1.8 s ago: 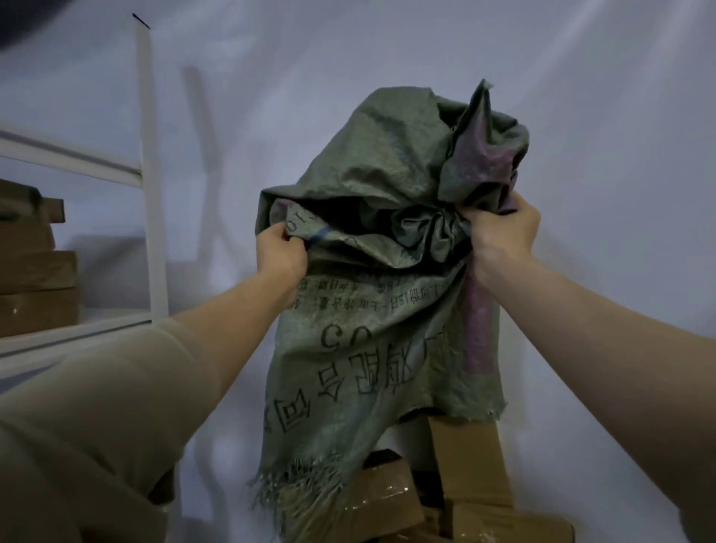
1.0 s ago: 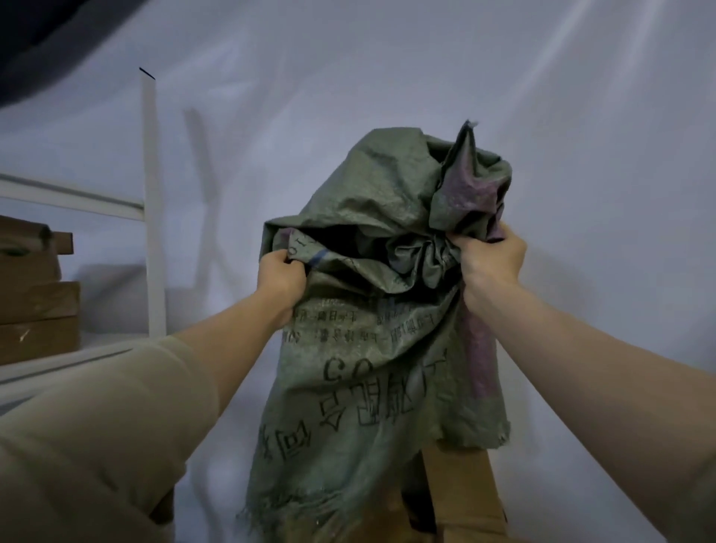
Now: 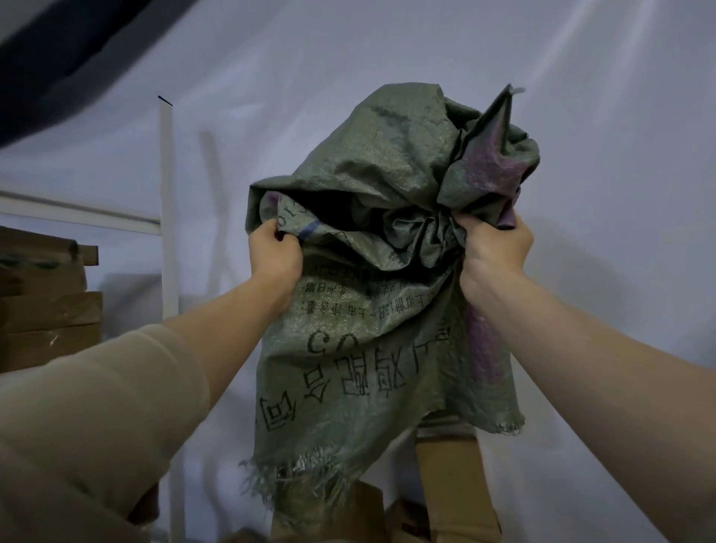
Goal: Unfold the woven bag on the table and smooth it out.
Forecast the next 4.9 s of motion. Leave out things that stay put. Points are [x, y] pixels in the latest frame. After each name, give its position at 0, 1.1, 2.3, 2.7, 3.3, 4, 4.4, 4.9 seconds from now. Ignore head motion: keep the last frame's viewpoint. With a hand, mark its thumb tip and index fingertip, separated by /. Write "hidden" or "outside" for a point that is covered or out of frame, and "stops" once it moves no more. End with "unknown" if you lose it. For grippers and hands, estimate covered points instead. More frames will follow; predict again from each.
green woven bag: [386, 286] [132, 519] hidden hidden hidden hidden outside outside
left hand: [285, 242]/[303, 231] outside/[10, 366] outside outside outside outside outside outside
right hand: [451, 211]/[466, 203] [285, 349]/[326, 335] unknown

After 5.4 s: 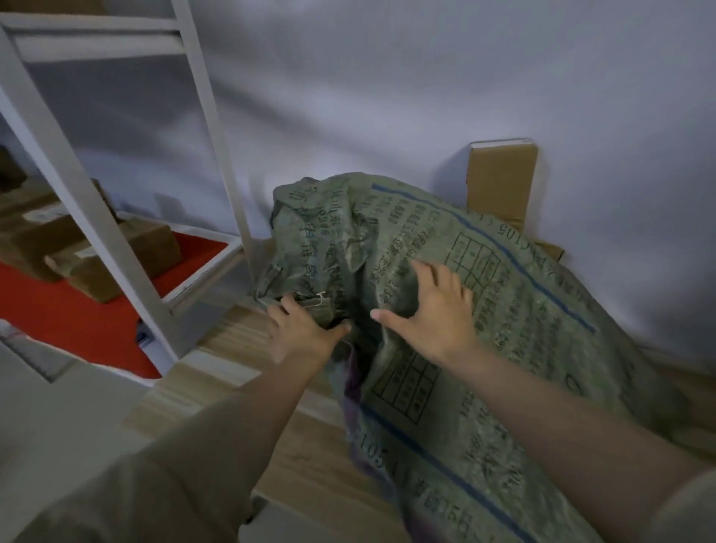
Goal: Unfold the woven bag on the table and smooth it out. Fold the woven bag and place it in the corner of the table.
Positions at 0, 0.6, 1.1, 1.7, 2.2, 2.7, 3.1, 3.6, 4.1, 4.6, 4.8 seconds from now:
green woven bag: [464, 353] [401, 350] [387, 360] [403, 319] [443, 250] [431, 252] [453, 262] [471, 281] [491, 298] [545, 289] [532, 263]
left hand: [351, 325]/[292, 304] [168, 266]/[168, 268] [137, 242]/[137, 244] [189, 148]/[189, 152] [348, 134]/[313, 96] [397, 194]/[382, 171] [474, 272]/[472, 237] [524, 329]/[523, 291] [508, 335]/[499, 298] [510, 324]/[477, 292] [504, 337]/[481, 310]
right hand: [374, 307]/[413, 256] [411, 329]/[425, 292] [269, 450]/[309, 361] [477, 297]/[472, 296] [518, 201]/[512, 201] [481, 215]/[487, 212] [502, 269]/[515, 246] [578, 440]/[610, 428] [624, 458]/[593, 469] outside outside

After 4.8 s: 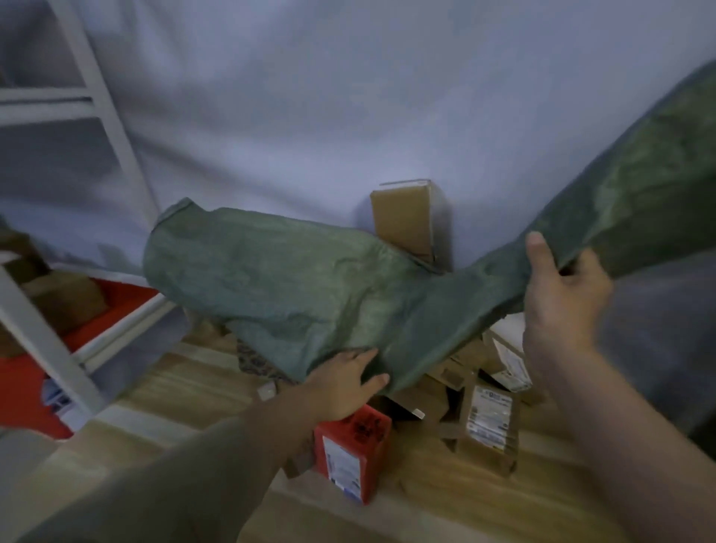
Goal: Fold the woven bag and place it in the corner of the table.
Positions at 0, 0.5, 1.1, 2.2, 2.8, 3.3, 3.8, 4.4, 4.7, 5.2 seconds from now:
green woven bag: [397, 297] [220, 242] [209, 247] [263, 278] [220, 193] [376, 294] [285, 268] [262, 282] [273, 285] [240, 239]
left hand: [387, 372]/[376, 344] [176, 270]/[193, 277] [178, 225]/[216, 237] [262, 306]/[246, 281] [205, 212]/[188, 193] [392, 315]/[384, 288] [274, 284]/[291, 290] [273, 280]/[274, 261] [271, 298]/[275, 268] [239, 263]/[231, 229]
right hand: [531, 233]/[538, 229] [218, 238]/[222, 224] [262, 263]/[253, 249] [344, 287]/[390, 308] [307, 181]/[326, 185] [509, 277]/[519, 285] [293, 215]/[320, 213] [326, 268]/[334, 258] [324, 285]/[368, 300] [311, 242]/[329, 232]

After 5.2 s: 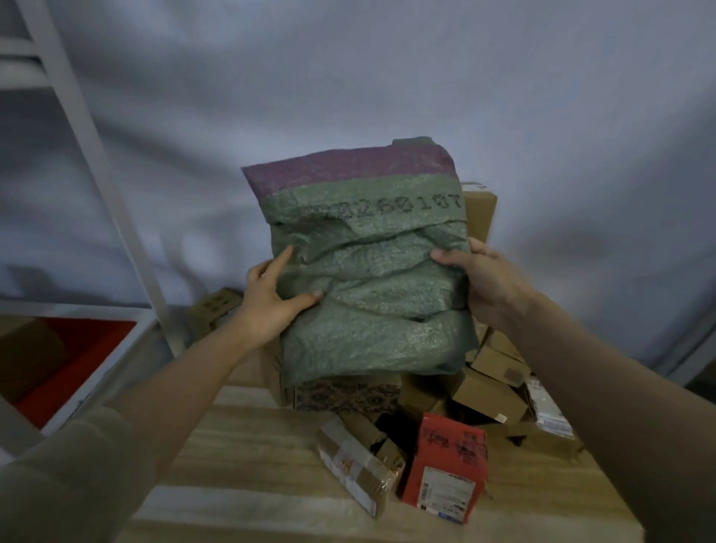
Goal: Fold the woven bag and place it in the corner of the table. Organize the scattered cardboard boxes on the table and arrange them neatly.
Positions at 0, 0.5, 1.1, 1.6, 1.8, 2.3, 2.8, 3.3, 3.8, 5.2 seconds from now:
green woven bag: [369, 263] [481, 212] outside [709, 352] [677, 360] [664, 358] [664, 367] [612, 362] stops
brown box with shipping label and white logo: [414, 323] [414, 323] [414, 323] [414, 323] [414, 323] [414, 323] [414, 323] [414, 323] [451, 317] [439, 335]
blue patterned box: [345, 394] [345, 394] [345, 394] [345, 394] [345, 394] [345, 394] [345, 394] [345, 394] [345, 394] [331, 371]
brown box with yellow-marked label: [324, 274] [324, 274] [324, 274] [324, 274] [324, 274] [324, 274] [324, 274] [324, 274] [300, 276] [198, 342]
left hand: [323, 287]/[291, 244] [410, 215]/[385, 225] [659, 286]/[590, 267] [669, 375]/[638, 340] [652, 395]/[622, 356] [616, 393]/[607, 366] [561, 363]/[563, 341] [409, 329]/[385, 272] [347, 337]/[329, 301] [386, 392]/[373, 342]
right hand: [428, 258]/[429, 244] [555, 226]/[552, 207] outside outside [672, 401]/[669, 417] [620, 426]/[615, 385] [595, 395]/[600, 364] [399, 335]/[396, 279] [418, 339]/[411, 291] [461, 309]/[491, 307]

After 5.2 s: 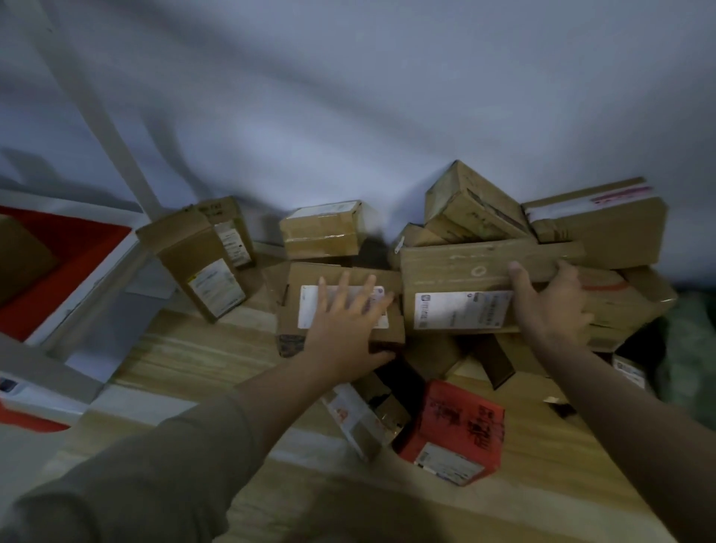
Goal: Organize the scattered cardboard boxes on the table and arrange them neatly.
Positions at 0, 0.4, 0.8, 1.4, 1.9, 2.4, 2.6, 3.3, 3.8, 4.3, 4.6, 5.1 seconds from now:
brown box with shipping label and white logo: [475, 289] [336, 306] [355, 308] [315, 317] [315, 317] [315, 317] [315, 317] [315, 317] [301, 329] [306, 330] [319, 345] [280, 345]
blue patterned box: [339, 311] [235, 330] [136, 355] stops
red box: [453, 432] [453, 432] [453, 432] [453, 432] [453, 432] [453, 432] [453, 432] [406, 448] [527, 429] stops
brown box with red stripe: [613, 305] [613, 305] [613, 305] [613, 305] [613, 305] [613, 305] [600, 358] [561, 358] stops
brown box with glossy tape: [416, 241] [416, 241] [416, 241] [416, 241] [451, 287] [417, 262] [410, 265] stops
brown box with black print: [472, 206] [472, 206] [472, 206] [478, 212] [486, 232] [486, 261] stops
narrow box with red tape: hidden hidden hidden [508, 364] [508, 364] [508, 364] [519, 386] [504, 396] stops
large plain brown box: hidden hidden [428, 337] [428, 337] [428, 337] [428, 337] [413, 347] [406, 354] stops
left hand: [396, 351]/[389, 288] [254, 304]/[230, 291] [359, 341]/[344, 286] [366, 271]/[359, 222] [443, 276]/[437, 244] [427, 293]/[425, 252] [410, 361]/[410, 327] [344, 376]/[324, 302] [302, 374]/[264, 286] [330, 364]/[273, 281] [305, 400]/[288, 303] [282, 365]/[251, 309]
right hand: [513, 264]/[555, 264] [381, 280]/[395, 263] [452, 355]/[452, 322] [464, 298]/[473, 250] [460, 257]/[472, 232] [464, 357]/[460, 313] [493, 374]/[486, 332] [383, 449]/[373, 377] [492, 482]/[496, 407] [379, 438]/[376, 367] [411, 429]/[383, 386] [372, 408]/[395, 357]

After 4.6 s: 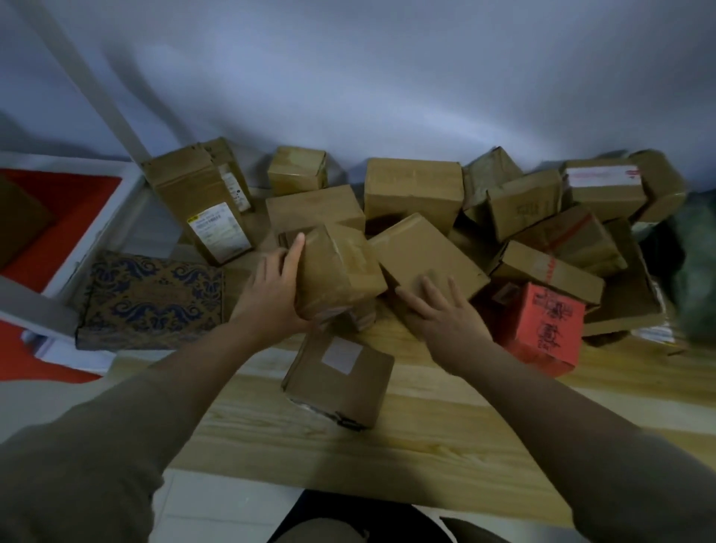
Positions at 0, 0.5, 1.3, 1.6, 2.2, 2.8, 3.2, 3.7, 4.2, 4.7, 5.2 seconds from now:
brown box with shipping label and white logo: [333, 272] [299, 264] [196, 437] [199, 402] [206, 399] [206, 399] [206, 399] [184, 412] [174, 388] [153, 389] [153, 389]
blue patterned box: [151, 302] [151, 302] [151, 302] [151, 302] [168, 295] [215, 290] [246, 310] [222, 324] [193, 313] stops
small worn taped box: [339, 377] [339, 377] [339, 377] [339, 377] [339, 377] [339, 377] [339, 377] [339, 377] [339, 377] [351, 415] [335, 379]
left hand: [326, 324]/[299, 232] [306, 278]/[266, 231] [117, 429]/[149, 441] [98, 407]/[29, 414] [131, 301]/[108, 302] [193, 335]/[193, 296] [173, 444]/[185, 343] [173, 456]/[188, 381] [179, 425]/[181, 352] [296, 438]/[299, 359] [318, 380]/[287, 312]
right hand: [428, 342]/[397, 307] [395, 313]/[411, 271] [189, 440]/[188, 386] [200, 406]/[237, 360] [230, 359]/[255, 324] [241, 275]/[239, 293] [265, 286]/[295, 285] [241, 330]/[259, 300] [248, 344]/[257, 308] [378, 456]/[346, 361] [355, 395]/[340, 338]

